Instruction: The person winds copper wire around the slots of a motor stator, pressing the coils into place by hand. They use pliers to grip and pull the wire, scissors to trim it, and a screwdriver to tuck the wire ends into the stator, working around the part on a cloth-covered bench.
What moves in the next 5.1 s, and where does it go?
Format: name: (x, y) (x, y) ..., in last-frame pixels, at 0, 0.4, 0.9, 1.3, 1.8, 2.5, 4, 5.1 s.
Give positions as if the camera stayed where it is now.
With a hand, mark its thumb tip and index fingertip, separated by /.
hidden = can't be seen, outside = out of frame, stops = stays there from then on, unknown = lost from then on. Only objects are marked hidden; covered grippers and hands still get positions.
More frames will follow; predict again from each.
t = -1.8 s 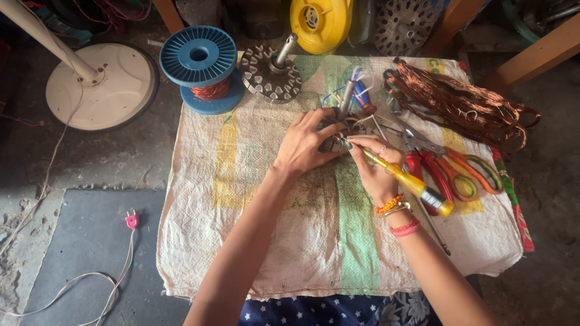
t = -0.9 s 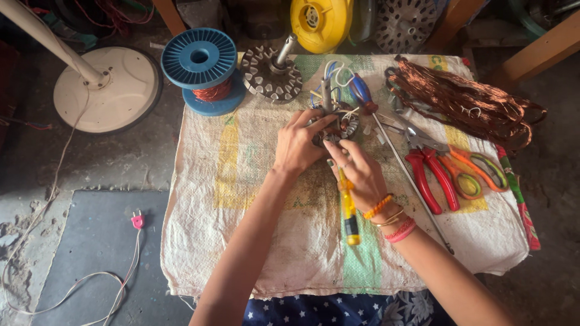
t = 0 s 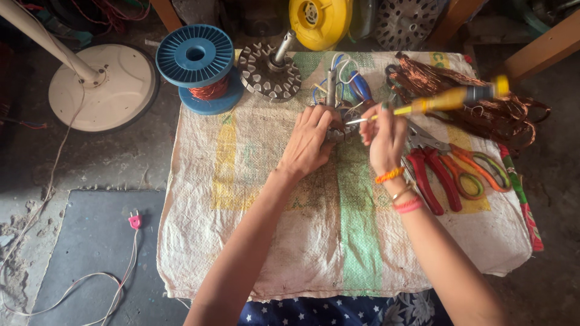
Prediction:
yellow-handled screwdriver: (430, 104) (403, 83) (416, 85) (421, 84) (392, 71) (423, 93) (453, 134) (397, 172)
left hand: (328, 146)/(337, 123) (330, 148)/(335, 123) (327, 148)/(335, 122) (335, 146)/(337, 121) (334, 151)/(336, 120) (342, 136)/(330, 98) (338, 131)/(333, 102) (341, 131)/(336, 99)
right hand: (384, 107)/(366, 120) (377, 95)/(363, 112) (377, 101)/(365, 113) (375, 99)/(363, 112) (364, 94)/(354, 112) (389, 90)/(372, 96) (394, 118)/(382, 119) (352, 139)/(348, 132)

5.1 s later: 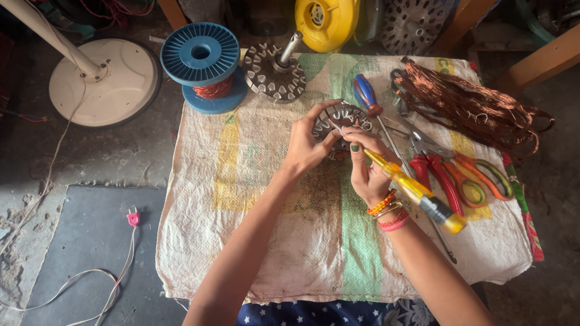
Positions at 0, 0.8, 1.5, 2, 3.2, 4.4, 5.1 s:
yellow-handled screwdriver: (399, 177) (337, 180) (347, 195) (333, 195) (382, 183) (388, 192) (395, 183)
left hand: (343, 133)/(338, 102) (337, 131)/(341, 106) (339, 131)/(341, 105) (340, 129)/(342, 103) (347, 128)/(350, 95) (346, 131)/(349, 98) (349, 132)/(350, 104)
right hand: (354, 142)/(350, 135) (342, 147)/(337, 132) (328, 155)/(332, 144) (329, 159)/(327, 148) (347, 138)/(349, 131) (364, 148)/(362, 139) (363, 134)/(365, 127)

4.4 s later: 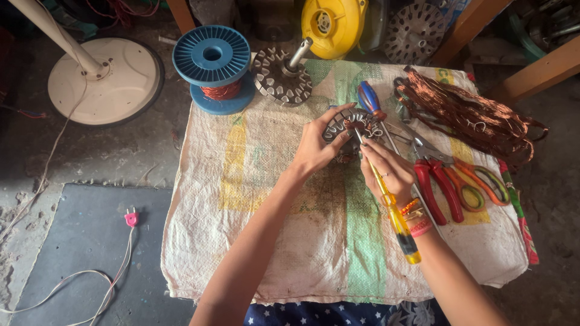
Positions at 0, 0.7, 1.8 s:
yellow-handled screwdriver: (388, 197) (395, 187) (399, 187)
right hand: (364, 153)/(363, 144) (364, 139)/(366, 132) (368, 140)/(372, 136)

